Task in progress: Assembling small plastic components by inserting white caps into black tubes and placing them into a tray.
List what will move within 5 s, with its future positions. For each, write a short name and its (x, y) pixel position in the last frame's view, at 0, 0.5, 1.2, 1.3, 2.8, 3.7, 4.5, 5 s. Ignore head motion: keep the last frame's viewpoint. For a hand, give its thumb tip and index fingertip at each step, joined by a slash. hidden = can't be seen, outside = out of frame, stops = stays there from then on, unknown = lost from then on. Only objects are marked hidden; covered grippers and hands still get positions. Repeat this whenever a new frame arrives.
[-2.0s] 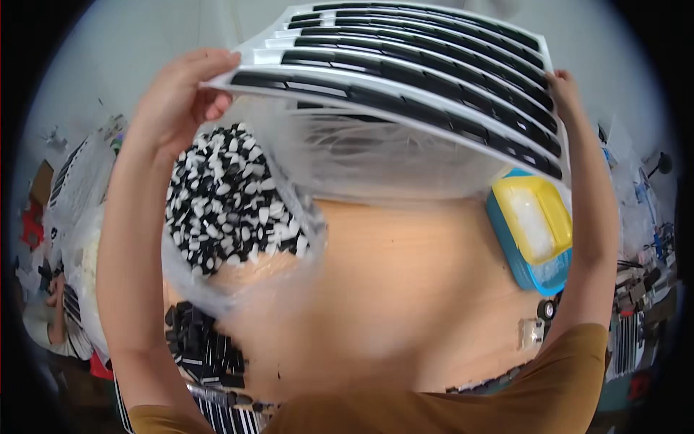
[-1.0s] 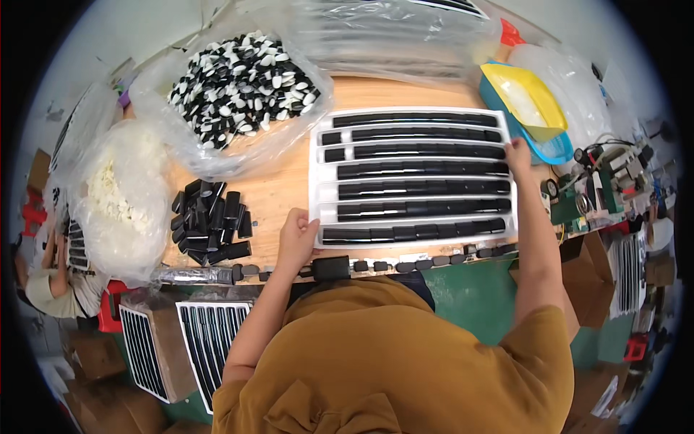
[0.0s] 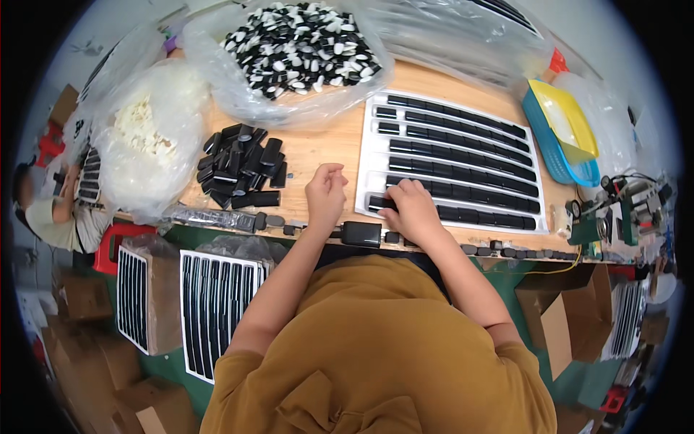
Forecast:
black oval tube: (381, 203) (380, 201) (378, 207) (379, 207) (410, 193) (386, 184) (347, 194) (362, 153)
white-topped black cap: hidden hidden hidden hidden hidden (339, 145) (329, 172) (336, 167)
white-topped black cap: hidden hidden hidden hidden hidden (344, 155) (323, 183) (323, 189)
left hand: (340, 172)/(343, 169) (335, 172)/(339, 169) (367, 78)/(365, 49) (368, 80)/(367, 50) (332, 110)/(324, 99) (341, 149)/(338, 142) (310, 172)/(315, 172) (334, 174)/(331, 165)
right hand: (386, 212)/(391, 199) (385, 208)/(388, 201) (385, 217)/(385, 199) (385, 217)/(385, 199) (406, 199)/(412, 187) (373, 175)/(373, 174) (339, 181)/(338, 183) (358, 157)/(363, 153)

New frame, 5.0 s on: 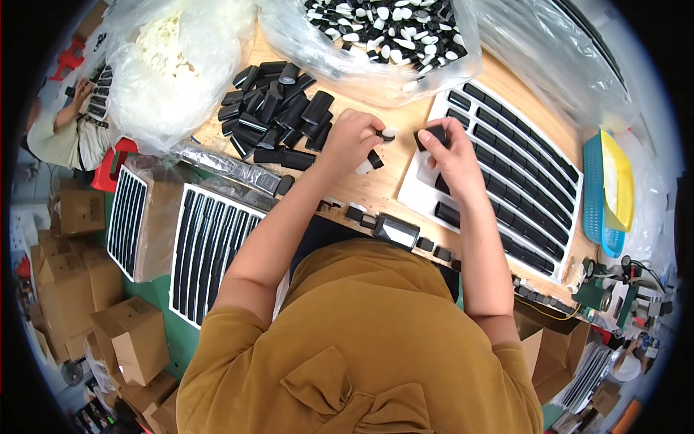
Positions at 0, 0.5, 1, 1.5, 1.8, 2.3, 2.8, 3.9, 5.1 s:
black oval tube: (430, 138) (398, 134) (390, 136) (326, 92) (348, 105) stops
black oval tube: (448, 214) (448, 214) (448, 214) (448, 214) (448, 214) (448, 214) (447, 215) (392, 159) (357, 92)
white-topped black cap: (375, 159) (375, 159) (375, 159) (373, 163) (366, 147) (378, 146) (381, 159) (376, 160) hidden
left hand: (381, 141)/(382, 130) (382, 145)/(383, 133) (369, 138)/(375, 123) (384, 172)/(385, 154) (376, 160)/(377, 146) (387, 157)/(380, 138) (389, 169)/(388, 154) (389, 170)/(388, 151) (393, 111)/(385, 90)
right hand: (418, 134)/(423, 130) (399, 144)/(391, 128) (394, 145)/(386, 133) (325, 104)/(327, 88) (403, 93)/(405, 86) (455, 191)/(458, 177) (451, 224)/(459, 206) (393, 171)/(386, 152) (352, 93)/(358, 82)

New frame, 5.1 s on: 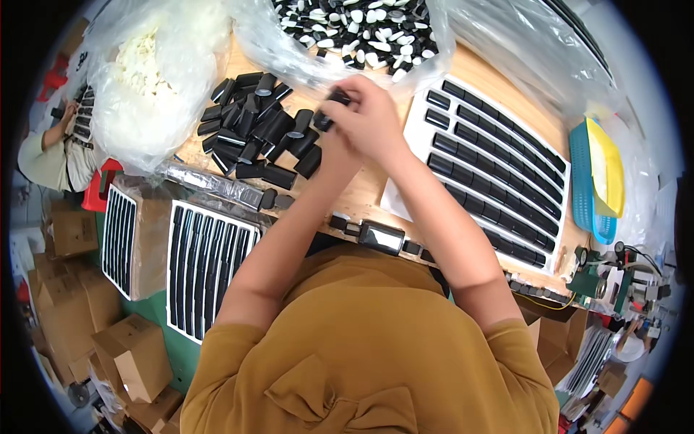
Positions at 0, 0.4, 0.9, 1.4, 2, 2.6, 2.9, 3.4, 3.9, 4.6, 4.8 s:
black oval tube: (438, 99) (438, 99) (438, 99) (443, 94) (376, 165) (369, 158) (293, 122) hidden hidden hidden hidden
black oval tube: (437, 119) (437, 119) (437, 119) (437, 119) (437, 119) (437, 119) (437, 119) (438, 119) (445, 112) (377, 157) (377, 158)
white-topped black cap: hidden hidden hidden hidden hidden hidden hidden (363, 58) (365, 59) (372, 162) (372, 163)
left hand: (373, 120)/(364, 99) (365, 155)/(361, 136) (369, 166)/(369, 154) (370, 170)/(369, 158) (371, 176)/(369, 150) (343, 175)/(352, 151) (346, 170)/(358, 166) (365, 68)/(356, 61) (367, 69)/(363, 69) (369, 168)/(372, 154) (368, 169)/(373, 153)
right hand: (330, 106)/(336, 94) (316, 103)/(319, 82) (452, 110)/(458, 111) (430, 99)/(448, 98) (384, 172)/(377, 159) (372, 163)/(368, 148) (306, 126)/(303, 108) (439, 117)/(460, 124) (437, 115)/(455, 110) (384, 164)/(379, 152) (384, 166)/(379, 154)

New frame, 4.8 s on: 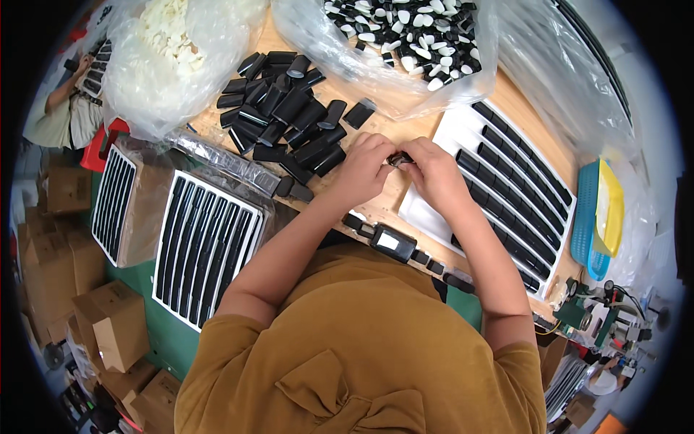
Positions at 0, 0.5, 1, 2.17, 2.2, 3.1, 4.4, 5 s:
black oval tube: (403, 157) (400, 159) (400, 104) hidden hidden hidden hidden hidden
black oval tube: (481, 110) (481, 110) (481, 110) (480, 104) (478, 105) (479, 106) (389, 156) (393, 158)
white-topped black cap: (391, 161) (392, 162) (388, 110) hidden hidden hidden hidden hidden
white-topped black cap: hidden hidden hidden (445, 59) (443, 60) (388, 162) stops
left hand: (386, 166)/(395, 150) (383, 165)/(394, 138) (378, 157)/(387, 132) (432, 77)/(437, 74) (430, 76)/(432, 71) (388, 168)/(392, 155) (374, 169)/(387, 132) (390, 168)/(393, 129)
right hand: (405, 166)/(403, 153) (401, 169)/(399, 152) (387, 116)/(394, 107) (476, 108)/(481, 103) (476, 109)/(481, 102) (471, 116)/(477, 109) (397, 166)/(391, 152) (401, 168)/(391, 148)

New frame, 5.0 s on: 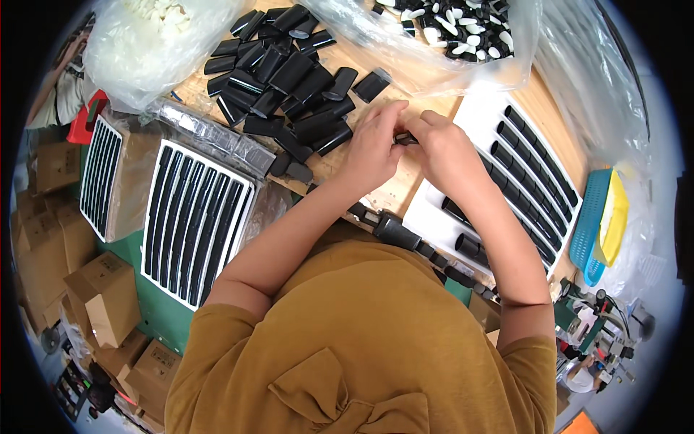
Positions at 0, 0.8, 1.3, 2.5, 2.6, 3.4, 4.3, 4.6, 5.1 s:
black oval tube: (407, 138) (414, 65) hidden hidden hidden hidden hidden hidden hidden
black oval tube: (453, 208) (453, 208) (453, 208) (481, 178) (482, 176) (419, 141) (415, 139) (409, 139) (427, 76)
white-topped black cap: (397, 139) (393, 64) hidden hidden hidden hidden hidden hidden hidden
white-topped black cap: hidden hidden hidden (432, 104) (422, 118) (395, 136) (396, 139) (396, 139) (405, 78)
left hand: (399, 146)/(408, 103) (379, 135)/(393, 115) (382, 128)/(396, 125) (438, 90)/(435, 83) (429, 103)/(428, 94) (400, 146)/(401, 128) (402, 149)/(401, 131) (398, 150)/(410, 117) (391, 141)/(398, 109)
right hand: (413, 148)/(403, 125) (397, 76)/(404, 63) (482, 114)/(484, 115) (467, 184)/(484, 170) (467, 180)/(484, 169) (413, 146)/(415, 130) (411, 149)/(409, 131) (409, 151)/(403, 130) (411, 85)/(420, 77)

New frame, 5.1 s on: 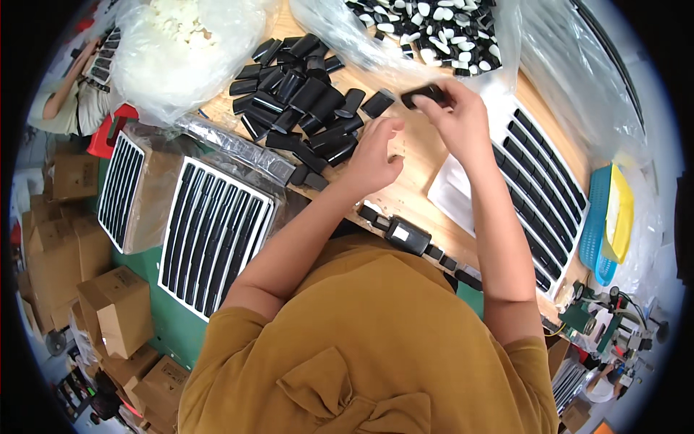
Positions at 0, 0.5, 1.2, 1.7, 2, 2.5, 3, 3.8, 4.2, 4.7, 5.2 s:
black oval tube: hidden hidden (487, 222) (487, 227) (509, 206) (460, 151) (429, 149) (412, 154) (419, 153) (465, 179) (453, 193)
white-topped black cap: hidden hidden hidden hidden (439, 51) (407, 150) (411, 154) (402, 155) hidden hidden hidden
left hand: (399, 158)/(403, 128) (406, 153)/(412, 138) (407, 80)/(414, 78) (417, 46)/(427, 41) (434, 57)/(433, 52) (403, 158)/(407, 144) (405, 163)/(409, 149) (405, 164)/(404, 148) (394, 53)/(405, 50) (409, 48)/(410, 41) (410, 44)/(429, 36)
right hand: (412, 105)/(419, 98) (379, 71)/(382, 63) (489, 231)/(497, 218) (482, 236)/(497, 226) (498, 207)/(509, 204) (450, 165)/(456, 147) (434, 160)/(434, 144) (421, 163)/(418, 151) (421, 163)/(425, 154) (464, 182)/(474, 170) (485, 215)/(493, 204)

